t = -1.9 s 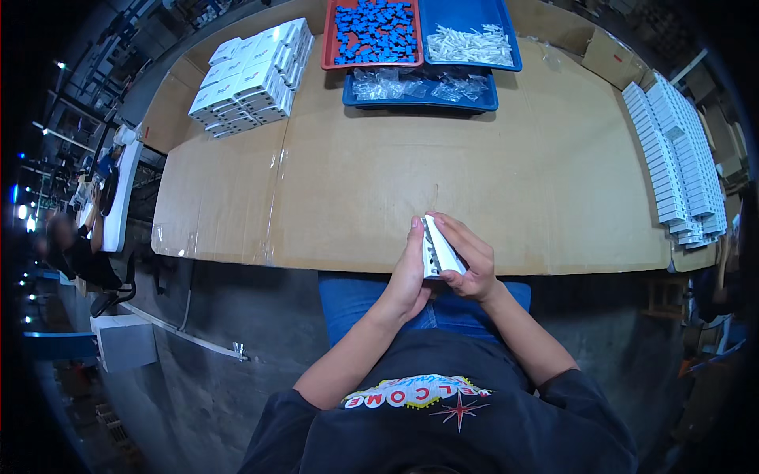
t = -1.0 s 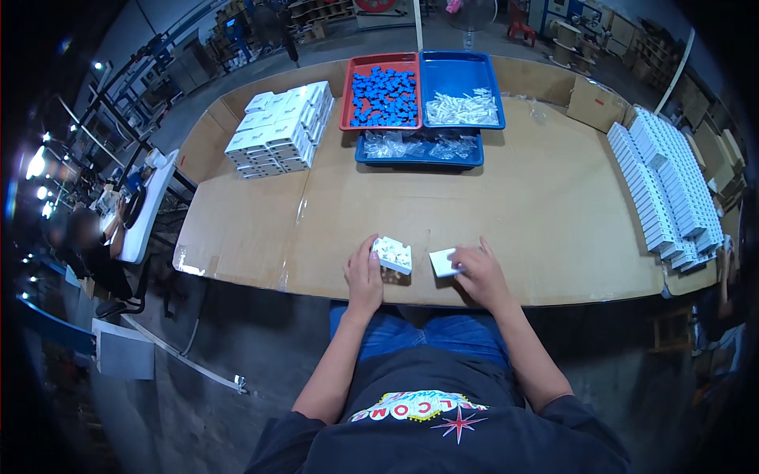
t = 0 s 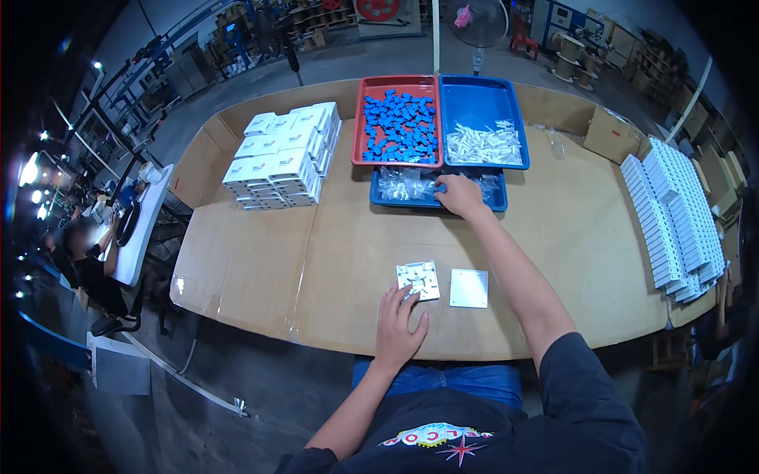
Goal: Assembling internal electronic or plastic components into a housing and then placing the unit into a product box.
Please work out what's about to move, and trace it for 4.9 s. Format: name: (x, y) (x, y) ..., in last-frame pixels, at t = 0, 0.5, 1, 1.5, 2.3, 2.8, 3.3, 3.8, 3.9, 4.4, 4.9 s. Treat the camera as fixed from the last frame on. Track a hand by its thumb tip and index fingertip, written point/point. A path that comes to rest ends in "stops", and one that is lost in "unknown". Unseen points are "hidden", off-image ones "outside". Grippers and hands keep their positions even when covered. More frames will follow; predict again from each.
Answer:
small clear zip bag: hidden (441, 185) (442, 261) (425, 272) (438, 282) (433, 283) (429, 280) (422, 297) (422, 297) (418, 295) (418, 309)
left hand: (426, 316)/(417, 296) (422, 317)/(415, 300) (434, 267)/(438, 261) (407, 266)/(411, 265) (432, 300)/(429, 288) (425, 291)/(421, 290) (425, 295)/(421, 293) (410, 285)/(420, 289) (411, 285)/(419, 287) (437, 301)/(419, 271) (431, 320)/(425, 292)
right hand: (439, 193)/(439, 186) (443, 186)/(441, 182) (454, 244)/(453, 243) (440, 286)/(438, 285) (440, 289)/(441, 291) (439, 289)/(447, 291) (437, 289)/(439, 280) (430, 298)/(429, 285) (431, 294)/(430, 282) (433, 297)/(426, 297) (432, 306)/(424, 305)

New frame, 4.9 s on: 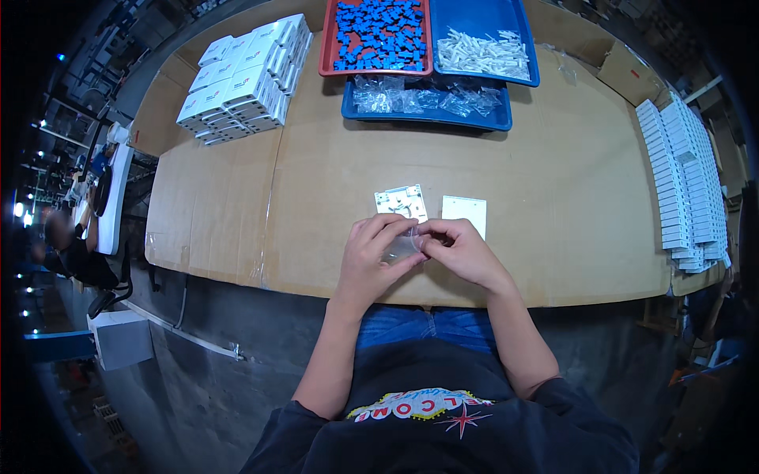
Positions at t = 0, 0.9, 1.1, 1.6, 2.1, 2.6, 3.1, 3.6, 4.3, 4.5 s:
small clear zip bag: (403, 244) (403, 248) (403, 248) (419, 249) (410, 263) (416, 258) (417, 255) (416, 260) (421, 253) (421, 256)
small white wall plug: hidden hidden hidden hidden hidden hidden hidden (509, 50) (432, 235) (420, 243)
left hand: (419, 258)/(412, 224) (420, 255)/(416, 226) (420, 251)/(416, 227) (414, 241)/(435, 246) (395, 241)/(428, 254) (403, 239)/(437, 250) (404, 235)/(438, 246) (401, 238)/(437, 246) (404, 233)/(435, 239) (408, 234)/(435, 241)
right hand: (421, 241)/(410, 238) (416, 244)/(410, 246) (422, 241)/(410, 241) (424, 236)/(415, 241) (490, 80)/(489, 74) (494, 59)/(487, 57) (487, 56)/(486, 55) (515, 49)/(509, 45) (436, 232)/(435, 227) (431, 243)/(427, 237)

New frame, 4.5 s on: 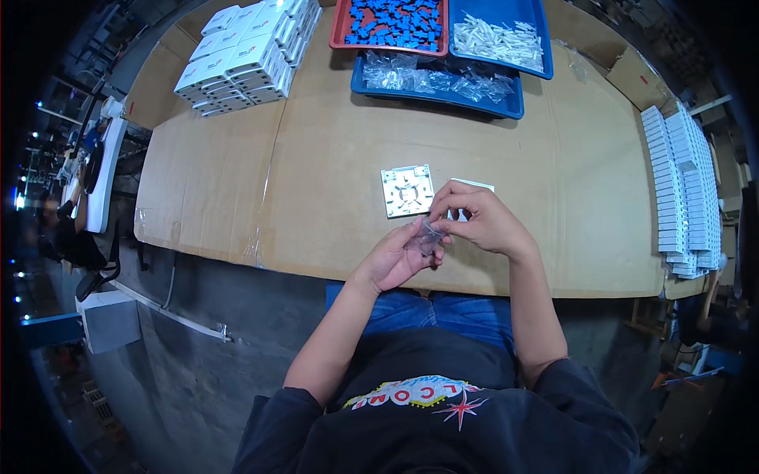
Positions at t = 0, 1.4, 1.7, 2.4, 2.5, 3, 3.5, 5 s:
small white wall plug: hidden hidden hidden hidden hidden (490, 36) (533, 19) (423, 210)
right hand: (439, 225)/(435, 219) (441, 186)/(433, 195) (502, 69)/(500, 67) (496, 40)/(497, 40) (495, 41)/(497, 40) (489, 42)/(491, 40) (536, 20)/(533, 16) (434, 220)/(430, 222)

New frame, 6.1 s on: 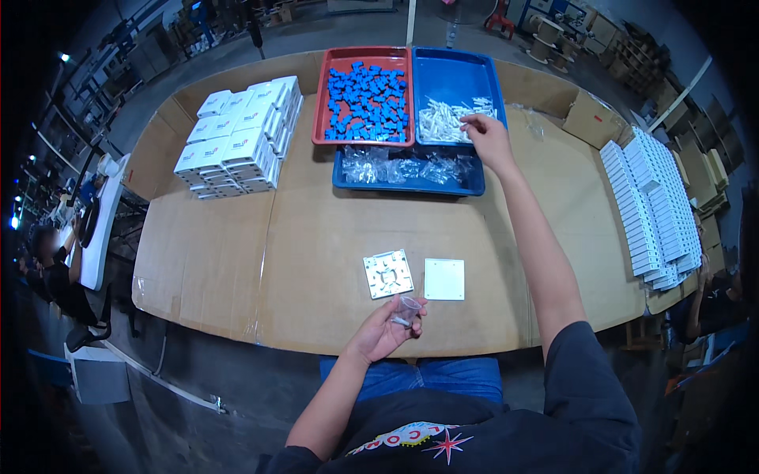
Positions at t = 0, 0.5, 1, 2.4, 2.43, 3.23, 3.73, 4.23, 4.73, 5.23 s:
small clear zip bag: (406, 312) (405, 312) (405, 314) (410, 314) (409, 315) (408, 311) (406, 311) (406, 311) (403, 316) (397, 280)
small white wall plug: hidden (452, 122) (485, 100) (405, 302) (404, 304) hidden hidden hidden hidden hidden
small white wall plug: hidden hidden hidden hidden hidden hidden hidden (492, 118) (493, 154) (435, 219)
left hand: (394, 296)/(424, 301) (394, 296)/(424, 301) (391, 297)/(422, 303) (399, 298)/(423, 302) (400, 297)/(423, 301) (395, 297)/(426, 300) (393, 298)/(421, 297) (392, 297)/(421, 298) (391, 302)/(420, 302) (376, 265)/(412, 257)
right hand: (466, 125)/(459, 121) (453, 126)/(451, 125) (493, 102)/(490, 99) (421, 311)/(414, 306) (420, 311)/(413, 306) (431, 255)/(424, 257) (467, 130)/(469, 126) (491, 119)/(492, 116) (498, 169)/(491, 150) (435, 227)/(435, 217)

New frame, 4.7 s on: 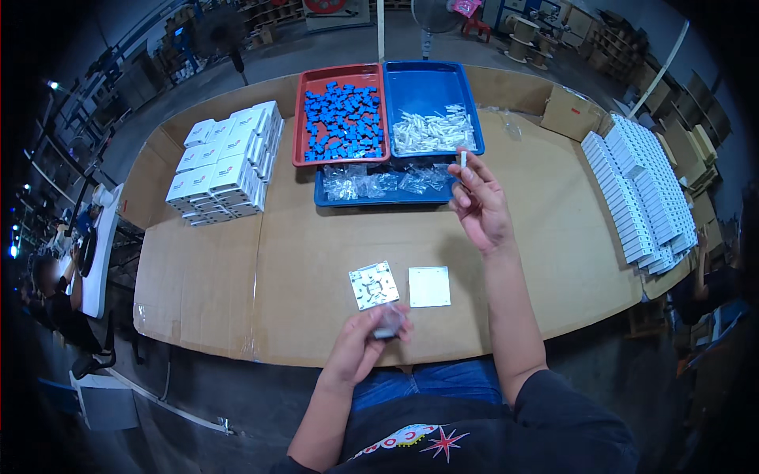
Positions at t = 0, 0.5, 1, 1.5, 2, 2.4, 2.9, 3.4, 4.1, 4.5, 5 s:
small clear zip bag: (388, 322) (379, 288) (391, 302) (398, 308) (392, 305) (395, 299) (396, 299) (393, 306) (395, 305) (402, 312) (400, 318)
small white wall plug: (464, 159) (410, 227) (398, 280) (392, 297) hidden hidden hidden hidden hidden hidden hidden
left hand: (374, 310)/(404, 308) (357, 275)/(392, 265) (371, 286)/(401, 284) (384, 294)/(410, 296) (379, 292)/(403, 285) (394, 309)/(408, 286) (397, 305)/(407, 286) (381, 295)/(405, 293) (376, 292)/(404, 290) (394, 305)/(410, 294) (391, 313)/(412, 307)
right hand: (469, 172)/(462, 155) (411, 235)/(411, 225) (403, 282)/(403, 273) (408, 303)/(403, 300) (395, 300)/(389, 303) (400, 295)/(393, 297) (404, 300)/(399, 294) (400, 303)/(393, 303) (415, 252)/(406, 261) (438, 146)/(437, 142) (431, 135)/(433, 134)

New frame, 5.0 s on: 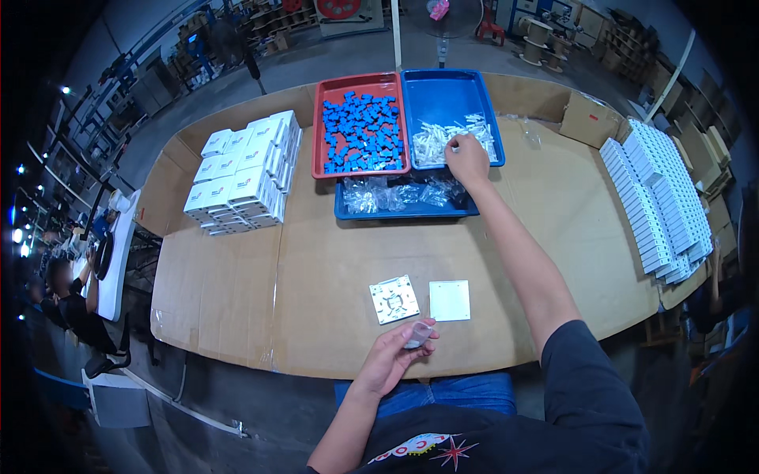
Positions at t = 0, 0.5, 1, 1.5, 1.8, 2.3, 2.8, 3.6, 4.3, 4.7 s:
small clear zip bag: (417, 335) (423, 347) (408, 311) (414, 316) (409, 318) (410, 314) (406, 307) (404, 311) (400, 314) (406, 317)
small white wall plug: (453, 148) (464, 182) (424, 283) (414, 306) hidden hidden hidden hidden hidden hidden
left hand: (409, 331)/(429, 323) (414, 334)/(437, 334) (385, 303)/(418, 293) (395, 308)/(416, 298) (392, 305)/(416, 298) (407, 310)/(427, 309) (403, 310)/(401, 302) (391, 305)/(392, 300) (386, 306)/(389, 302) (394, 307)/(395, 303)
right hand: (447, 148)/(450, 147) (472, 184)/(464, 177) (442, 275)/(440, 268) (418, 306)/(416, 303) (419, 311)/(420, 305) (423, 305)/(426, 298) (417, 309)/(415, 289) (415, 302)/(413, 298) stops

